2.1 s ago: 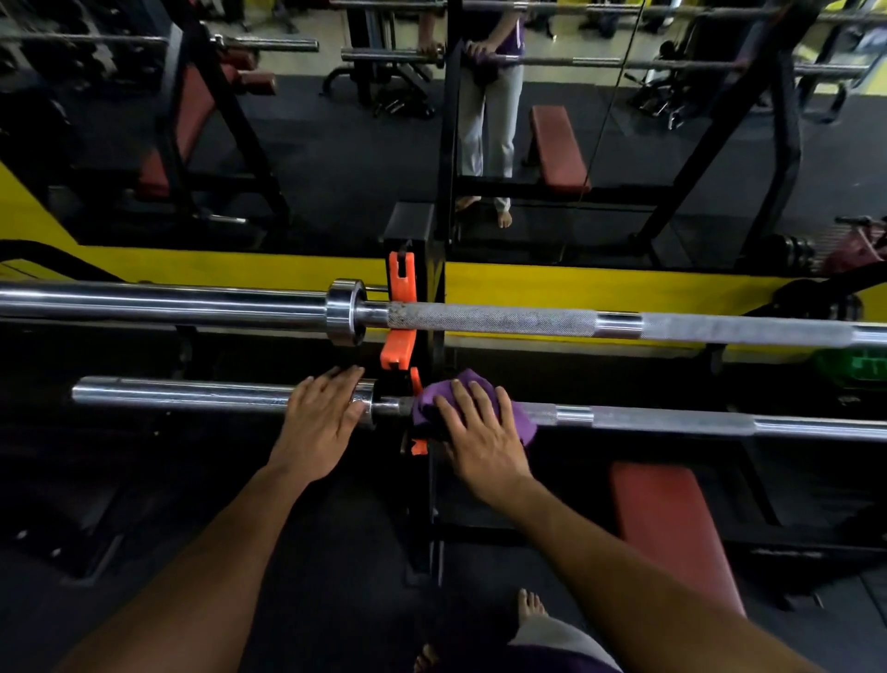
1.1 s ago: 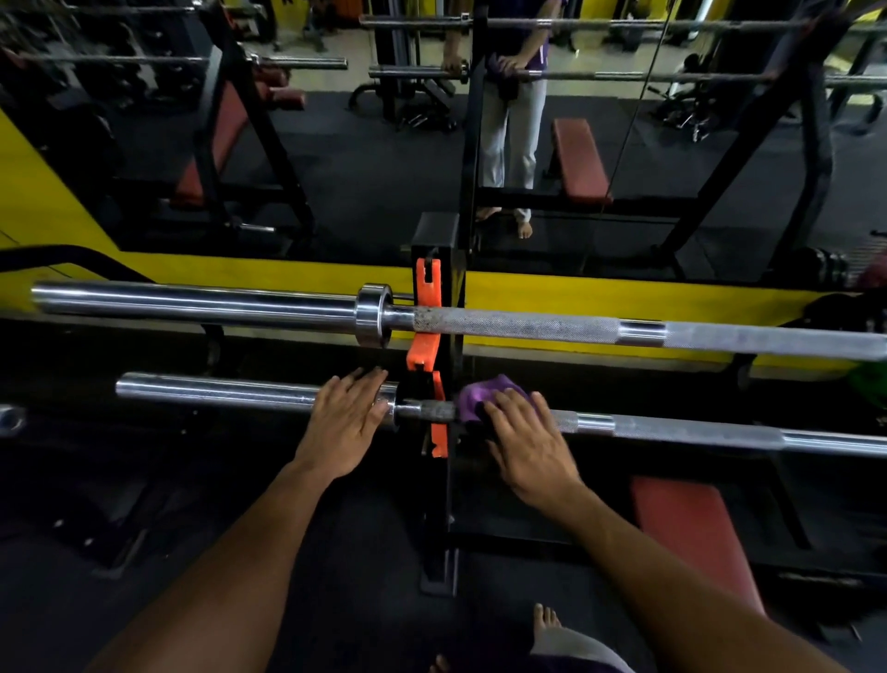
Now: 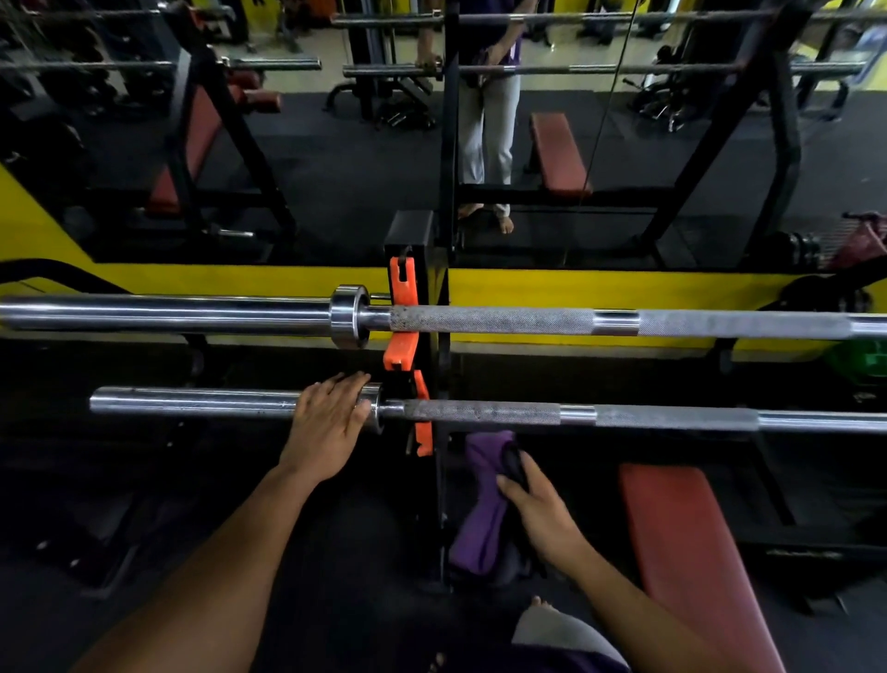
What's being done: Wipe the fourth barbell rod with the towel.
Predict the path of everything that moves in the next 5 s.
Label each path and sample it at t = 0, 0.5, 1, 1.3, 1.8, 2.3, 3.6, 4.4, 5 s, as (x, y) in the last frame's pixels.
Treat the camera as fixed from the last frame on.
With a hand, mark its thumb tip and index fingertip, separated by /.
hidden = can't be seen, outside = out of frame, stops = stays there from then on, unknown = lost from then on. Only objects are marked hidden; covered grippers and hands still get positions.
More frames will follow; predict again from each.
purple and black towel: (489, 506) (559, 423) (525, 424) (534, 423) (552, 432) (448, 473) (341, 526) (354, 482) (349, 410)
left hand: (362, 399)/(362, 375) (363, 399)/(361, 384) (365, 394)/(358, 391) (362, 398)/(360, 380) (362, 409)/(363, 373) (359, 431)/(366, 371) (324, 414)/(351, 378) (325, 413)/(350, 375) (282, 413)/(308, 381)
right hand: (511, 479)/(506, 453) (603, 433)/(578, 413) (565, 424)/(549, 407) (567, 429)/(546, 408) (578, 429)/(564, 415) (478, 446)/(475, 434) (359, 464)/(370, 469) (381, 468)/(389, 440) (342, 430)/(353, 391)

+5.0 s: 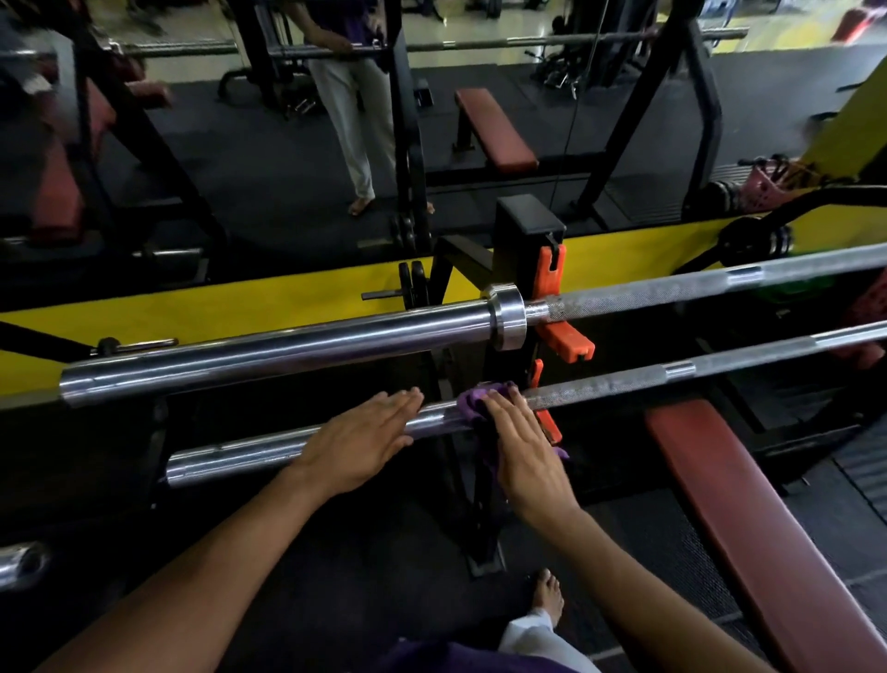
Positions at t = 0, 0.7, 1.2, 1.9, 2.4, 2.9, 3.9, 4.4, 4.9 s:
purple and black towel: (496, 413) (498, 418) (508, 434) (492, 488) (496, 492) (501, 497) (458, 413) (411, 424) (373, 425)
left hand: (411, 434)/(414, 395) (410, 437)/(411, 393) (406, 437)/(412, 390) (407, 444)/(410, 393) (407, 436)/(409, 392) (408, 440)/(412, 394) (309, 461)/(323, 407) (308, 474)/(328, 417) (307, 466)/(325, 414)
right hand: (498, 435)/(491, 394) (450, 379)/(454, 375) (471, 394)/(470, 364) (506, 456)/(485, 457) unknown

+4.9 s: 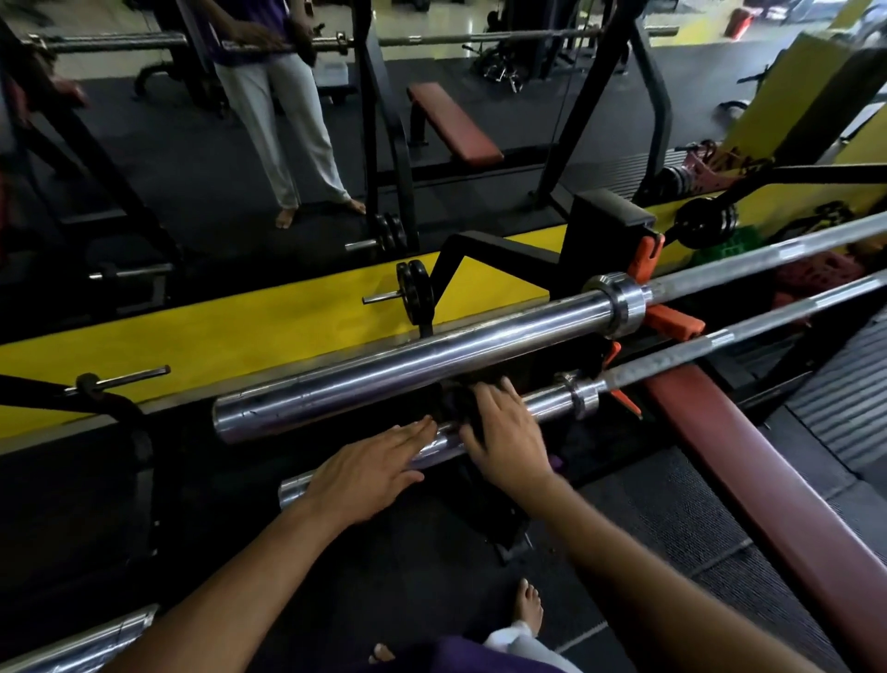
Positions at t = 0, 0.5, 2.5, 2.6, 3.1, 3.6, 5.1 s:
purple and black towel: (478, 423) (568, 427) (472, 453) (457, 487) (550, 525) (518, 446) (460, 446)
left hand: (422, 472)/(434, 418) (424, 466)/(436, 412) (423, 469)/(433, 416) (424, 470)/(434, 415) (363, 492)/(359, 432) (279, 523)/(289, 482) (243, 437)/(259, 392)
right hand: (464, 432)/(474, 401) (507, 387)/(519, 373) (510, 435)/(488, 419) (498, 447)/(477, 440) (572, 456)/(553, 464) (517, 403)/(519, 404) (457, 419)/(471, 422)

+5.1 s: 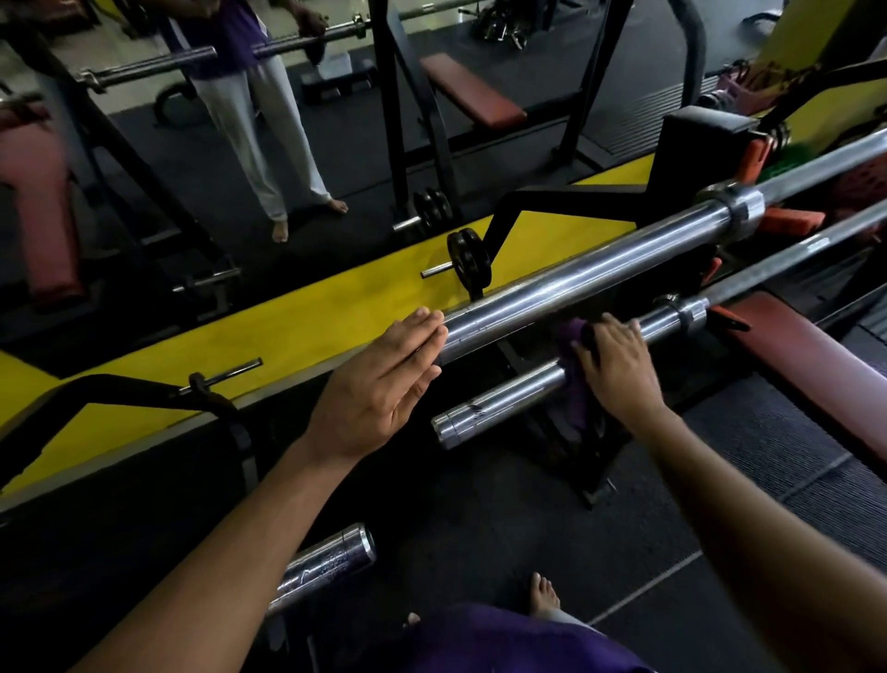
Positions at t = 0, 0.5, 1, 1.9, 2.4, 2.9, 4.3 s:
purple and black towel: (582, 372) (466, 433) (563, 456) (503, 397) (493, 423) (517, 400) (449, 589)
left hand: (432, 363)/(438, 324) (432, 355)/(440, 320) (435, 354)/(441, 322) (434, 352)/(440, 327) (432, 351)/(440, 321) (431, 351)/(438, 319) (392, 569)/(376, 532)
right hand: (576, 347)/(588, 349) (439, 447)/(435, 414) (582, 406)/(577, 398) (532, 359)/(518, 372) (534, 390)/(506, 381) (546, 384)/(518, 369) (420, 520)/(397, 536)

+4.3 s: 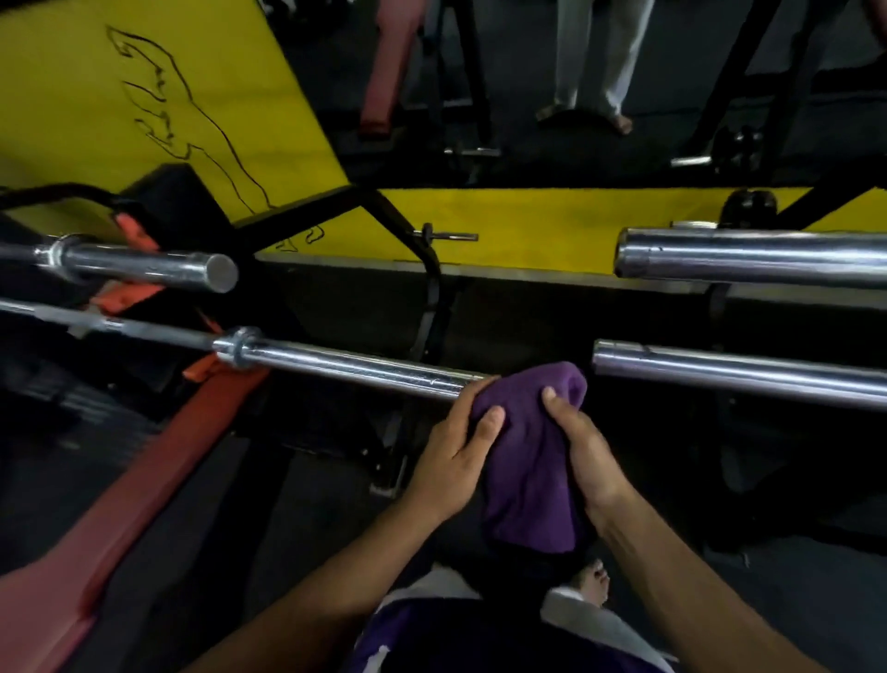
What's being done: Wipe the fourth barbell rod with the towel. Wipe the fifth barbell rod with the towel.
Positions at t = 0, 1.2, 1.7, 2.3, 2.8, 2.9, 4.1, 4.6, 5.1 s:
purple and black towel: (531, 458) (184, 463) (184, 403) (125, 309) (174, 284) (177, 279) (152, 281) (119, 286) (206, 367)
left hand: (499, 409)/(501, 382) (151, 422)/(152, 402) (140, 342)/(144, 312) (61, 250)/(107, 226) (46, 247)/(85, 214) (52, 245)/(86, 214) (53, 246)/(84, 216) (57, 247)/(88, 219) (50, 249)/(83, 217)
right hand: (540, 394)/(514, 398) (181, 424)/(196, 416) (163, 360)/(189, 346) (115, 247)/(115, 254) (147, 235)/(181, 236) (147, 227)/(177, 231) (133, 282)/(152, 253) (80, 282)/(101, 253) (229, 329)/(222, 324)

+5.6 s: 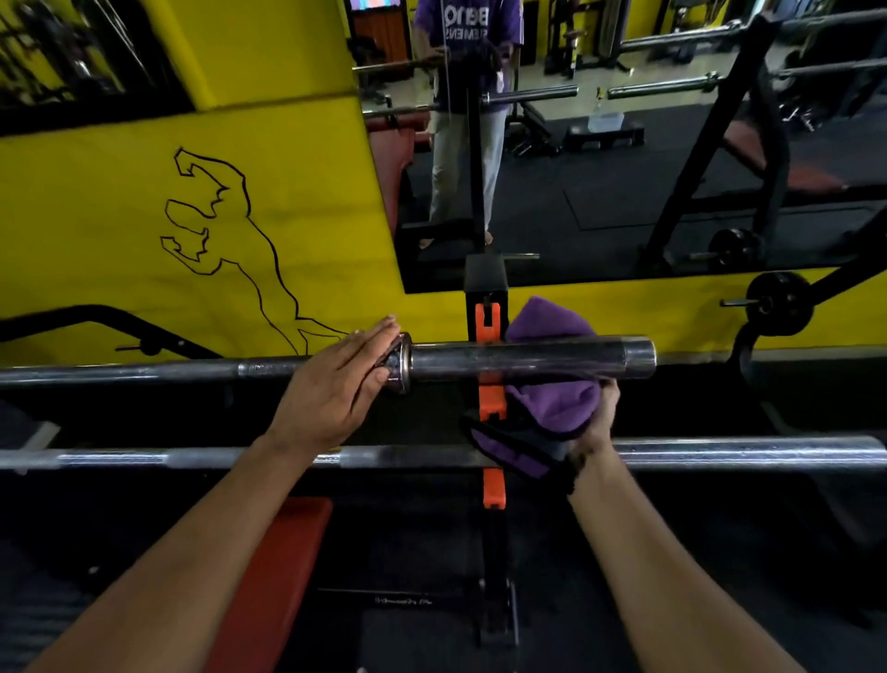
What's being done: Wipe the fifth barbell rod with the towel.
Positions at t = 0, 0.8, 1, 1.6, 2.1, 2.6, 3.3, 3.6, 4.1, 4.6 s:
purple and black towel: (543, 393) (561, 424) (621, 381) (552, 487) (454, 386) (427, 381) (420, 385) (425, 377) (390, 478) (378, 450)
left hand: (384, 366)/(391, 322) (382, 364)/(391, 326) (383, 364)/(391, 326) (382, 366)/(387, 320) (339, 371)/(353, 326) (328, 379)/(353, 342) (308, 375)/(341, 333) (294, 382)/(343, 355) (305, 381)/(345, 352) (306, 377)/(340, 349)
right hand: (587, 357)/(546, 349) (621, 383)/(602, 381) (678, 350)/(663, 342) (586, 433)/(555, 433) (418, 365)/(443, 333) (406, 319)/(440, 341) (392, 368)/(419, 340) (392, 310)/(422, 331) (438, 444)/(439, 429) (423, 409)/(420, 396)

